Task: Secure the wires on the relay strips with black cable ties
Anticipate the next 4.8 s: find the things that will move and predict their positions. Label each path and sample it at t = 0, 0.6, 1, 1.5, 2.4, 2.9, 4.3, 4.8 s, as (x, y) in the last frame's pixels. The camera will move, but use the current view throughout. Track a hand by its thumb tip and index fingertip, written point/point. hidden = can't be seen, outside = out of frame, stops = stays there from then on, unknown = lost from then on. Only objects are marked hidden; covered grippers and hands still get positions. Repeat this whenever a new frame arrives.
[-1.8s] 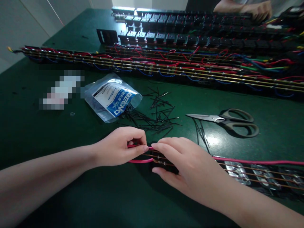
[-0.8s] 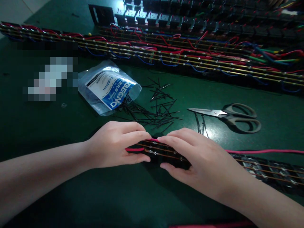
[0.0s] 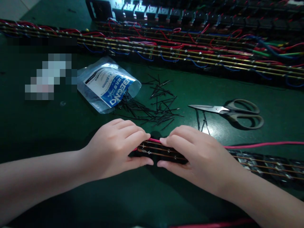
black relay strip with copper rails and red wire: (221, 161) (224, 160) (228, 161) (223, 156) (223, 156) (226, 156) (226, 144) (221, 139)
black cable tie: hidden hidden hidden hidden (202, 119) (195, 126) (176, 148) (187, 142)
left hand: (153, 158)/(147, 140) (156, 165)/(147, 146) (154, 163)/(147, 146) (149, 161)/(150, 145) (147, 161)/(150, 144) (148, 162)/(150, 144) (155, 140)/(157, 126) (159, 140)/(154, 127)
right hand: (162, 157)/(163, 149) (169, 163)/(161, 151) (169, 161)/(164, 154) (169, 163)/(165, 155) (202, 133)/(208, 133) (194, 125)/(194, 130) (179, 142)/(173, 150) (173, 141)/(179, 142)

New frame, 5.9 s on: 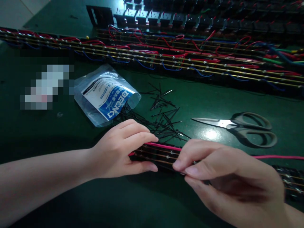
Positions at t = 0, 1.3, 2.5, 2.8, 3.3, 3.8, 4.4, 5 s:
black relay strip with copper rails and red wire: (226, 170) (214, 168) (209, 168) stops
black cable tie: (185, 174) (163, 163) (158, 160) (157, 158) (161, 153) stops
left hand: (159, 166)/(156, 140) (153, 164)/(151, 148) (153, 169)/(150, 153) (153, 169)/(151, 154) (154, 170)/(158, 153) (154, 170)/(158, 153) (154, 175)/(159, 154) (153, 174)/(160, 155)
right hand: (185, 174)/(193, 183) (173, 175)/(167, 183) (163, 163)/(161, 171) (164, 162)/(159, 169) (163, 157)/(159, 164) (165, 156)/(161, 163) stops

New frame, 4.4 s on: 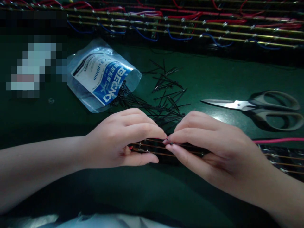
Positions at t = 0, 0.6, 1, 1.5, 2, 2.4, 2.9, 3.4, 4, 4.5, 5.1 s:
black relay strip with copper rails and red wire: (223, 156) (225, 156) (225, 156) (225, 156) (226, 153) (223, 153) (223, 152) (220, 153) (220, 153) (220, 154) (242, 160)
black cable tie: (168, 140) (168, 141) (168, 141) (172, 144) (170, 143) (169, 139) (171, 138) (172, 137) (162, 137) (160, 135) (163, 137)
left hand: (159, 162)/(165, 140) (158, 161)/(165, 141) (158, 159)/(165, 141) (156, 156)/(166, 149) (157, 156)/(167, 141) (157, 155)/(167, 139) (158, 156)/(168, 139) (156, 153)/(162, 143) (154, 152)/(161, 138) (155, 157)/(164, 137) (146, 141)/(159, 139)
right hand: (171, 142)/(166, 148) (172, 141)/(167, 148) (172, 141)/(167, 147) (172, 140)/(167, 149) (174, 141)/(171, 147) (177, 136)/(172, 145) (182, 138)/(175, 145) (183, 134)/(180, 141) (173, 143)/(170, 144) (168, 153)/(163, 142) (166, 152)/(165, 144)

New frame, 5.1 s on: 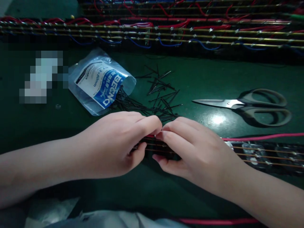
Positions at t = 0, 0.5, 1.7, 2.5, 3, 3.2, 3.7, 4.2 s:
black relay strip with copper rails and red wire: (221, 153) (202, 148) (197, 149) (201, 150) (201, 150) (201, 150) (199, 149) (198, 149)
black cable tie: (156, 135) (155, 133) (153, 128) (154, 129) (153, 128) (152, 127) (154, 129) (155, 129)
left hand: (141, 139)/(152, 137) (154, 131)/(155, 135) (153, 128)/(151, 130) (156, 127)/(152, 131) (153, 126)/(150, 128) (152, 123)/(150, 124) (154, 127)/(153, 130) (152, 127)/(153, 131)
right hand: (159, 149)/(158, 141) (160, 149)/(157, 143) (159, 152)/(159, 147) (160, 151)/(159, 147) (159, 151)/(159, 146) (160, 152)/(160, 148) (159, 150)/(157, 145) (158, 147)/(154, 145)

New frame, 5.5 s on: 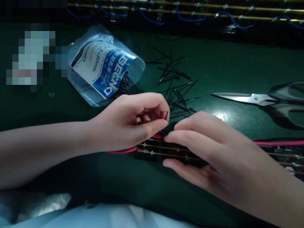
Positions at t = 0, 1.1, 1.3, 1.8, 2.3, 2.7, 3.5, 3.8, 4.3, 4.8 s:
black relay strip with copper rails and red wire: (223, 156) (220, 155) (220, 155) (219, 155) (218, 155) stops
black cable tie: (165, 124) (164, 125) (163, 125) (162, 125) (163, 125) (164, 125) (164, 126) (161, 125) (161, 126) (161, 133)
left hand: (164, 122)/(164, 125) (157, 121)/(161, 126) (161, 120)/(163, 126) (158, 121)/(163, 124) (162, 121)/(164, 125) (163, 122)/(164, 127) (164, 119)/(164, 122) (157, 119)/(161, 122) (159, 117)/(162, 122) (147, 124)/(157, 126)
right hand: (169, 156)/(167, 149) (171, 153)/(166, 144) (169, 154)/(164, 144) (168, 156)/(163, 144) (170, 157)/(165, 143) (172, 155)/(168, 148) (169, 155)/(164, 145) (169, 155)/(166, 149) (171, 155)/(168, 152) (171, 156)/(167, 148)

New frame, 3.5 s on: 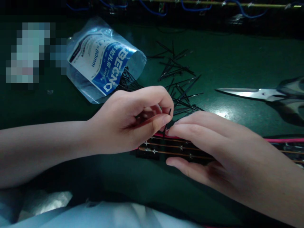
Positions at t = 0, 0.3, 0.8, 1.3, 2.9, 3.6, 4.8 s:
black relay strip with copper rails and red wire: (224, 153) (224, 153) (222, 152) (223, 152) (236, 157) (237, 155) (262, 160)
black cable tie: (167, 123) (164, 122) (164, 123) (164, 130) (164, 130) (164, 130) hidden
left hand: (167, 115)/(167, 119) (160, 115)/(164, 119) (162, 113)/(166, 118) (150, 121)/(159, 122) (160, 222)/(141, 207) (158, 227)/(141, 178) (165, 159)/(172, 144)
right hand: (172, 153)/(167, 143) (173, 152)/(168, 147) (174, 152)/(171, 149) (174, 153)/(170, 145) (170, 156)/(169, 140) (176, 152)/(169, 141) (177, 155)/(170, 143)

